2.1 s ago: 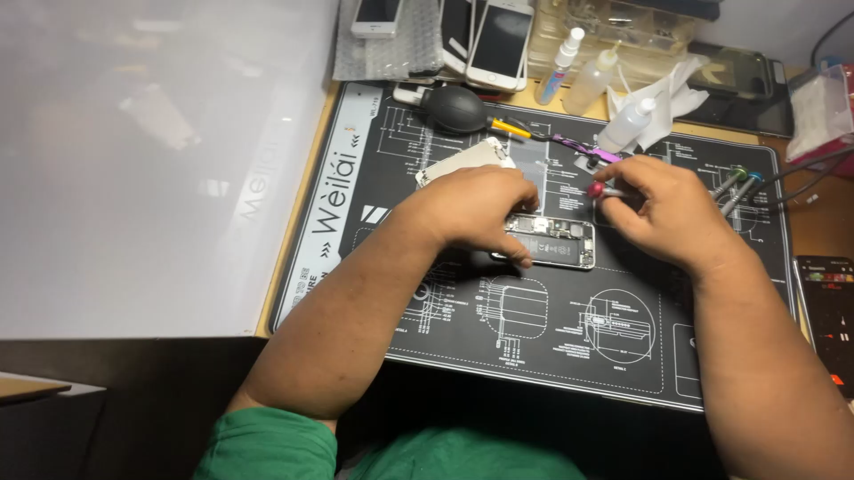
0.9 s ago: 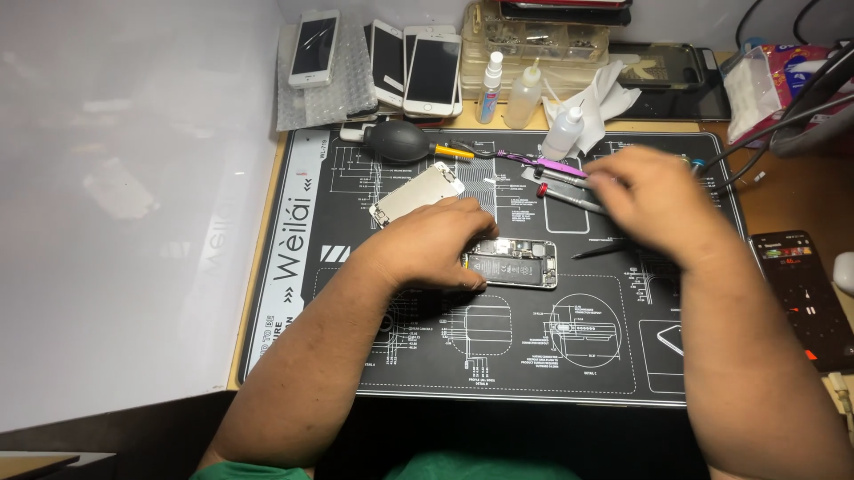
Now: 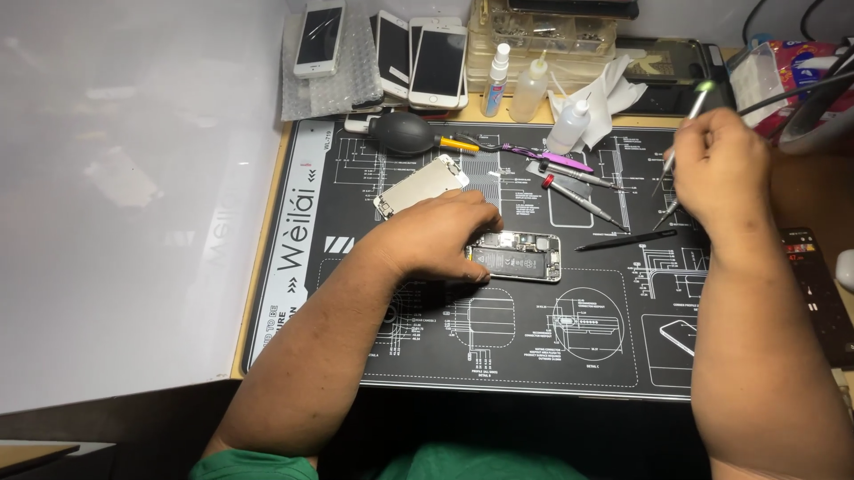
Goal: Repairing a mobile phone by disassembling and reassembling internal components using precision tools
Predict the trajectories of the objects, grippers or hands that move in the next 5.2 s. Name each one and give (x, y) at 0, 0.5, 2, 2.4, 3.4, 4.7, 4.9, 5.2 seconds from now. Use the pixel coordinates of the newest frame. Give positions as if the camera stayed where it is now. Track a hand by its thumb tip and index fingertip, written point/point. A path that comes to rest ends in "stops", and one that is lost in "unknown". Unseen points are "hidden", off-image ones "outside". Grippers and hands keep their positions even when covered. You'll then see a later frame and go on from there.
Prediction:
red-capped precision screwdriver: (583, 203) (583, 203) (583, 203) (583, 203) (583, 203) (615, 187) (628, 187) (627, 197)
green-capped precision screwdriver: (686, 127) (586, 167) (637, 166) (630, 165) (608, 224) (706, 132) (717, 123) (710, 128)
left hand: (482, 278)/(494, 233) (474, 272)/(479, 225) (473, 267)/(480, 227) (473, 269)/(481, 224) (473, 269)/(482, 226) (508, 251)/(510, 218) stops
right hand: (694, 124)/(684, 136) (571, 193)/(600, 107) (633, 196)/(627, 116) (630, 197)/(624, 114) (616, 239)/(631, 235) (692, 149)/(689, 156) (699, 139)/(705, 141) (699, 133)/(699, 129)

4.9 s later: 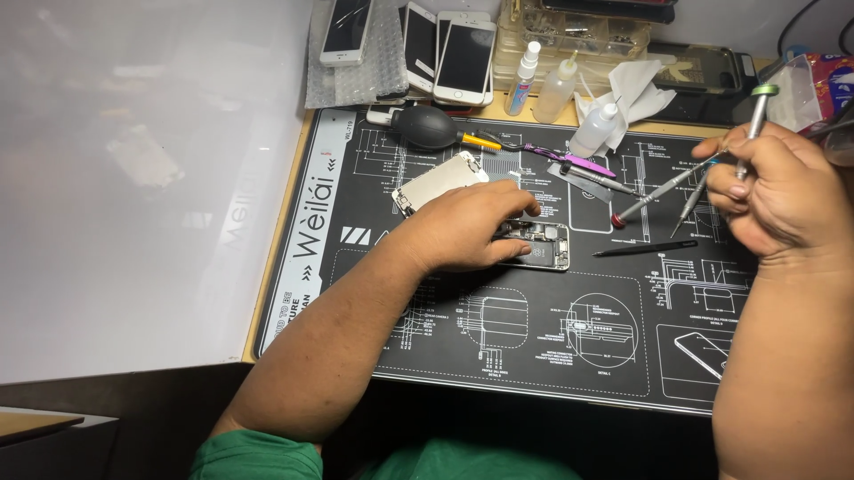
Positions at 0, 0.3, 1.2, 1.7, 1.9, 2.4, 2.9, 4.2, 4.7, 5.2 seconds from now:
red-capped precision screwdriver: (658, 193) (656, 202) (585, 170) stops
green-capped precision screwdriver: (751, 133) (743, 138) (670, 141) (566, 195) (579, 187) (598, 188) (597, 172) (575, 175) stops
left hand: (527, 252)/(532, 219) (525, 254)/(531, 219) (520, 198)/(516, 185) (506, 190)/(506, 180) (507, 193)/(505, 181) (508, 192)/(502, 187) (530, 197)/(539, 192) (553, 202)/(558, 199) (545, 198)/(552, 185) (542, 204)/(556, 177)
right hand: (730, 149)/(736, 151) (730, 142)/(731, 139) (661, 150)/(647, 165) (558, 209)/(554, 200) (575, 199)/(574, 187) (590, 199)/(589, 202) (587, 187)/(587, 191) (559, 197)/(555, 210) (558, 194)/(548, 197) (557, 197)/(551, 195)

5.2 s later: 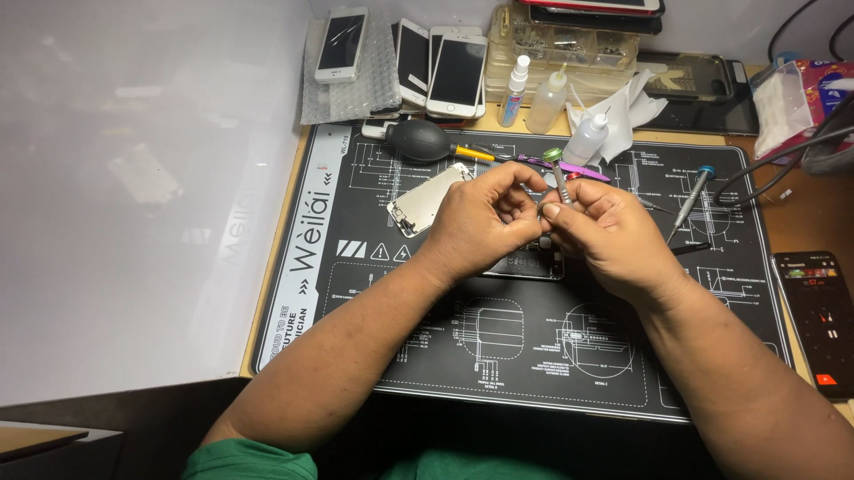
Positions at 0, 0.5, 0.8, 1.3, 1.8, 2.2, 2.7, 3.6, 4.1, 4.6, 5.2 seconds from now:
green-capped precision screwdriver: (562, 184) (564, 183) (560, 184) (557, 187) (555, 191) (634, 217) (609, 234) (602, 216) (618, 197) (619, 199) (596, 160)
left hand: (531, 215)/(544, 189) (531, 215)/(547, 200) (533, 213)/(547, 194) (534, 209)/(541, 198) (528, 207)/(538, 194) (516, 186)/(518, 192) (514, 185)/(513, 188) (512, 188)/(514, 189) (510, 186)/(511, 185) (501, 179)/(504, 181) (519, 192)/(522, 184)
right hand: (547, 208)/(541, 206) (546, 208)/(546, 209) (544, 207)/(541, 208) (548, 203)/(543, 203) (546, 210)/(540, 209) (639, 231)/(643, 243) (610, 250)/(617, 253) (580, 235)/(607, 238) (604, 212)/(622, 212) (617, 212)/(621, 203) (597, 177)/(595, 171)

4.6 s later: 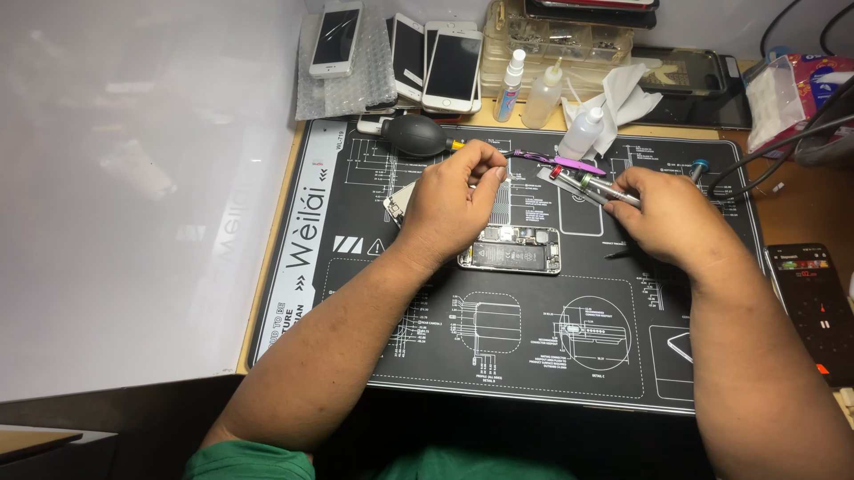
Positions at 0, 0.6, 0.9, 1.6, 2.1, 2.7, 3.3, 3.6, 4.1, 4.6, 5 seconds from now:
green-capped precision screwdriver: (615, 193) (592, 153) (586, 166) (586, 172) (589, 170) (599, 162) (595, 166) (592, 171) (593, 169) (598, 171) (600, 183)
left hand: (498, 172)/(501, 175) (516, 186)/(518, 177) (518, 189)/(530, 167) (509, 181)/(525, 165) (523, 188)/(528, 194) (511, 166)/(519, 170) (514, 176)/(522, 180) (513, 178)/(521, 183) (521, 185)/(529, 186) (529, 199)/(529, 203) (528, 224)/(530, 223)
right hand: (613, 206)/(617, 197) (593, 170)/(591, 164) (581, 172)/(579, 153) (579, 179)/(579, 164) (583, 174)/(583, 164) (599, 156)/(598, 160) (590, 161)/(592, 163) (585, 166)/(588, 164) (589, 171)/(591, 162) (589, 177)/(594, 169) (596, 194)/(591, 178)

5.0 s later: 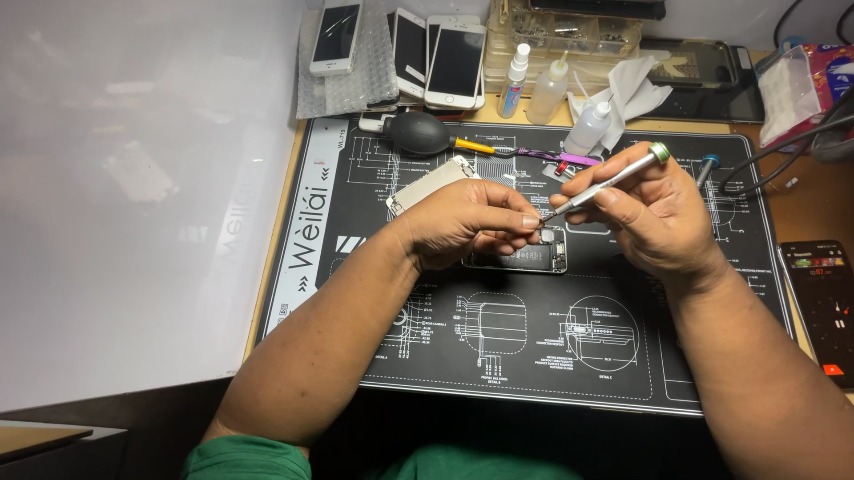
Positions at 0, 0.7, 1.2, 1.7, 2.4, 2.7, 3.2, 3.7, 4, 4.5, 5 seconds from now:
green-capped precision screwdriver: (607, 184) (610, 172) (606, 180) (609, 191) (615, 184) (613, 173) (618, 167) (623, 168) (625, 168) (615, 166) (611, 168)
left hand: (533, 226)/(535, 225) (546, 213)/(542, 202) (543, 224)/(541, 215) (539, 225)/(541, 230) (546, 223)/(551, 230) (542, 211)/(547, 211) (536, 203)/(545, 195) (544, 195)/(540, 197) (546, 189)/(527, 205) (537, 187)/(541, 191) (539, 192)/(542, 193)
right hand: (603, 195)/(598, 178) (602, 179)/(608, 166) (597, 190)/(600, 175) (604, 204)/(604, 186) (610, 195)/(613, 177) (604, 181)/(607, 165) (607, 170)/(616, 163) (607, 164)/(625, 166) (610, 160)/(628, 168) (604, 166)/(614, 160) (601, 165)/(605, 165)

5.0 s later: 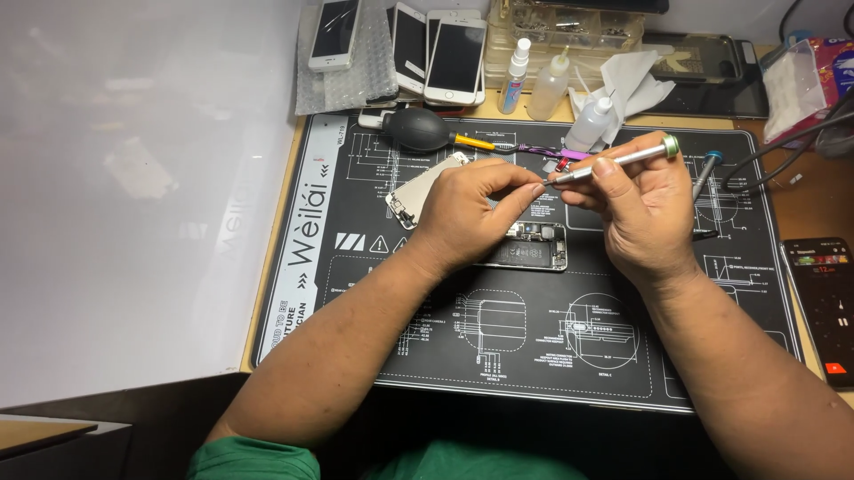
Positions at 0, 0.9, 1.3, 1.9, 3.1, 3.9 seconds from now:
green-capped precision screwdriver: (611, 164) (577, 182) (559, 194) (557, 193) (540, 214) (546, 210)
left hand: (538, 189)/(541, 189) (514, 183)/(497, 194) (503, 201)/(492, 208) (496, 215)/(494, 215) stops
right hand: (601, 162)/(605, 162) (564, 197)/(598, 132) (547, 213)/(572, 150) (547, 212)/(563, 150) (532, 226)/(524, 189) (544, 217)/(541, 175)

